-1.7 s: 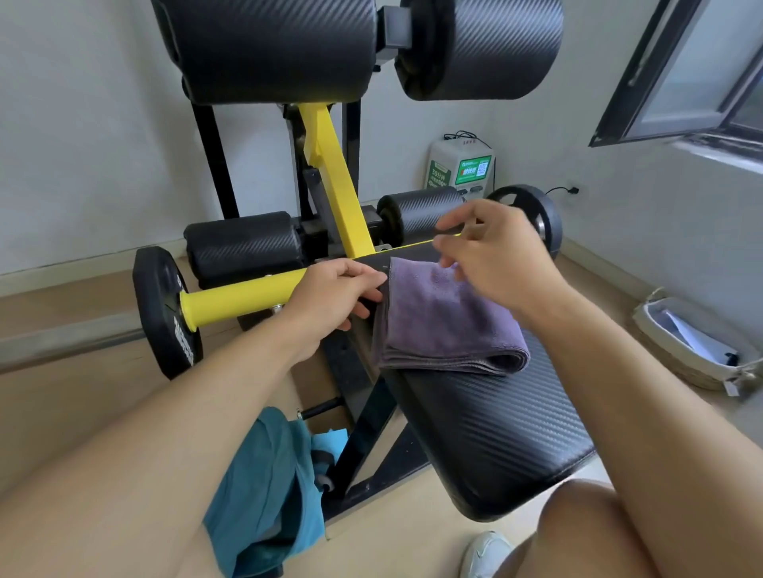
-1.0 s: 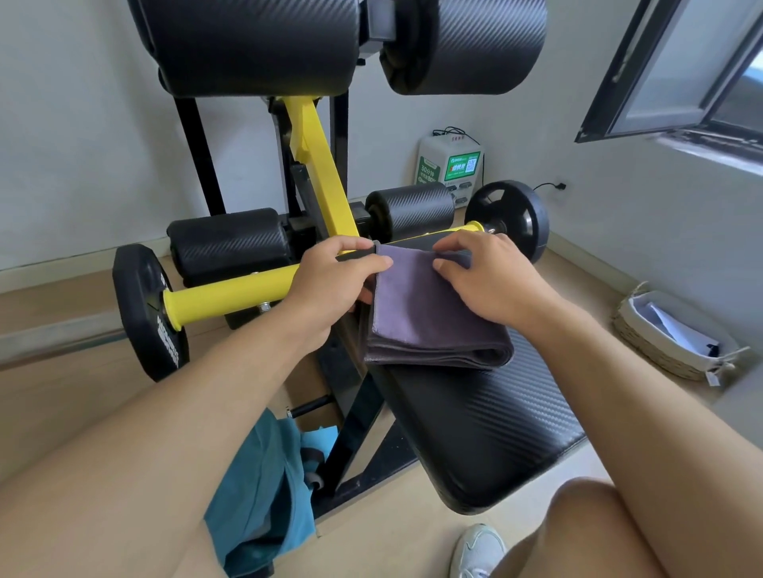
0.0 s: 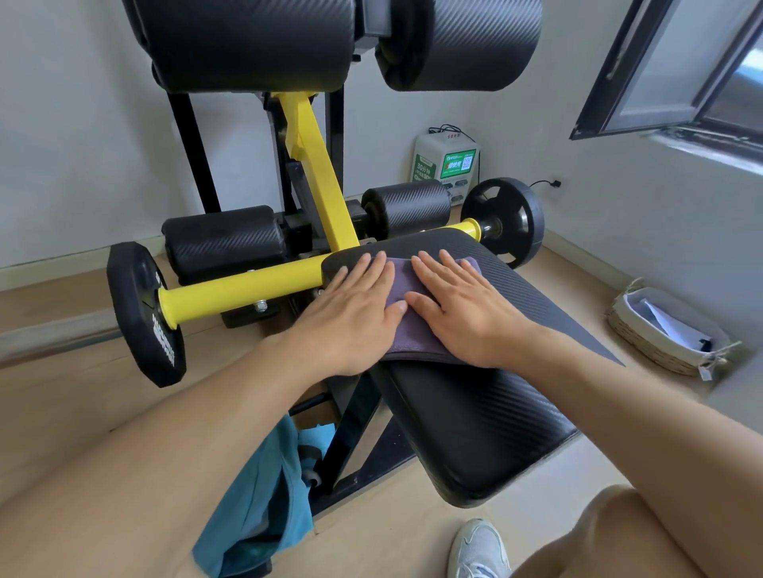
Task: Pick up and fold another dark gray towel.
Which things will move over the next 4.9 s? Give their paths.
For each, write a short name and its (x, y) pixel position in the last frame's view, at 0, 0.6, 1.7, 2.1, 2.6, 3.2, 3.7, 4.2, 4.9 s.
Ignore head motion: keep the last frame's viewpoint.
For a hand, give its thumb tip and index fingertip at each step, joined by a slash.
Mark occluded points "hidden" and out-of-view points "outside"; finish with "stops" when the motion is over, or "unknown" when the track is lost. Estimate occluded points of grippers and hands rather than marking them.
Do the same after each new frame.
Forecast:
dark purplish-gray towel: (417, 310) (433, 311) (439, 310) (447, 310) (447, 314) (416, 319) (419, 332) (392, 342) (413, 331)
left hand: (400, 296)/(388, 253) (401, 262)/(401, 222) (417, 287)/(393, 248) (414, 274)/(391, 269) (411, 297)/(429, 276) (358, 249)/(391, 265) (387, 284)/(398, 292) (377, 285)/(381, 267) (369, 263)/(385, 276)
right hand: (410, 292)/(416, 253) (447, 261)/(455, 231) (456, 270)/(510, 308) (448, 286)/(479, 272) (460, 303)/(457, 240) (455, 359)/(425, 317) (434, 269)/(426, 280) (365, 318)/(376, 263) (422, 277)/(429, 269)

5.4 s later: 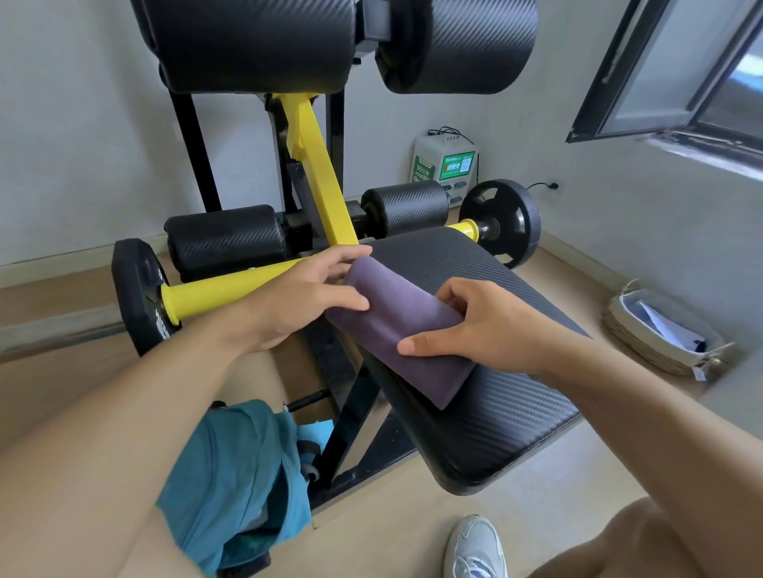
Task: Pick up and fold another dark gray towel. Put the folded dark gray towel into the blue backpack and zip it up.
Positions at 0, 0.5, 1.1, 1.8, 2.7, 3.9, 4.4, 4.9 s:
dark purplish-gray towel: (399, 328) (353, 305) (232, 351) (284, 406) (287, 448) hidden hidden hidden
blue backpack: (236, 483) (236, 483) (236, 483) (172, 511) (155, 497) (160, 498) (143, 509) (141, 509)
left hand: (373, 305)/(381, 257) (329, 305)/(335, 304) (226, 291)/(239, 292) (243, 436)/(234, 401) (163, 439)/(166, 465) (228, 470)/(203, 487) (237, 453)/(224, 467) (243, 483)/(246, 483)
right hand: (397, 345)/(428, 322) (375, 305)/(384, 236) (238, 317)/(256, 294) (287, 392)/(299, 389) (291, 433)/(306, 414) (293, 483)/(307, 472) (230, 488)/(254, 514) (257, 435)/(268, 464)

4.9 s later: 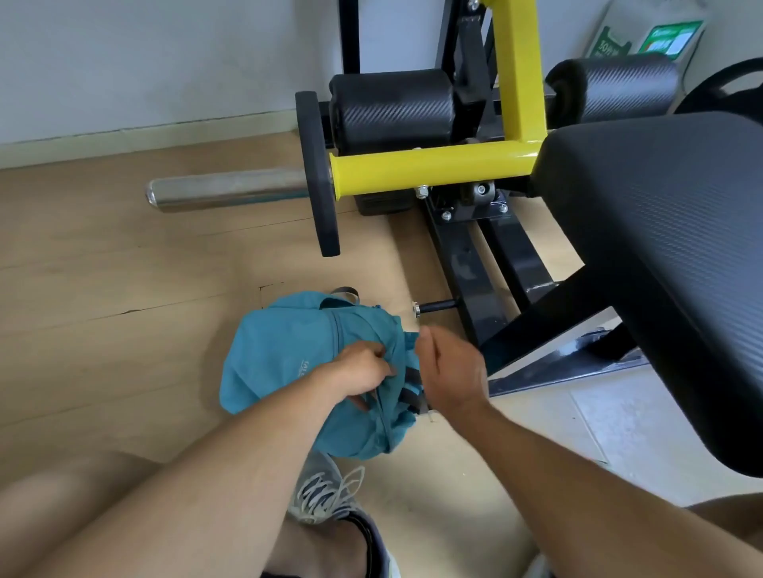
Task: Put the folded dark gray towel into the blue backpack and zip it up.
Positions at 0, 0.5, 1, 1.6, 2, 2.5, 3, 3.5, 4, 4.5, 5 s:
blue backpack: (324, 369) (327, 369) (350, 380) (347, 363) (336, 369) (326, 364) (291, 348) (214, 343) (210, 297) (242, 291) (243, 288)
left hand: (393, 369)/(394, 369) (390, 374)/(392, 377) (374, 291)/(373, 329) (328, 282)/(343, 286) (373, 289)/(378, 300) (376, 319)/(369, 332) (255, 257)/(267, 265) (110, 197)/(129, 216) (172, 194)/(189, 207) (225, 199)/(231, 210) (217, 200)/(232, 221)
right hand: (423, 330)/(429, 361) (383, 311)/(376, 312) (381, 292)/(387, 288) (405, 313)/(414, 325) (389, 299)/(398, 309) (386, 333)/(383, 343) (332, 379)/(347, 393) (325, 356)/(329, 368) (279, 292)/(307, 256) (297, 252)/(294, 265) (297, 238)/(297, 214)

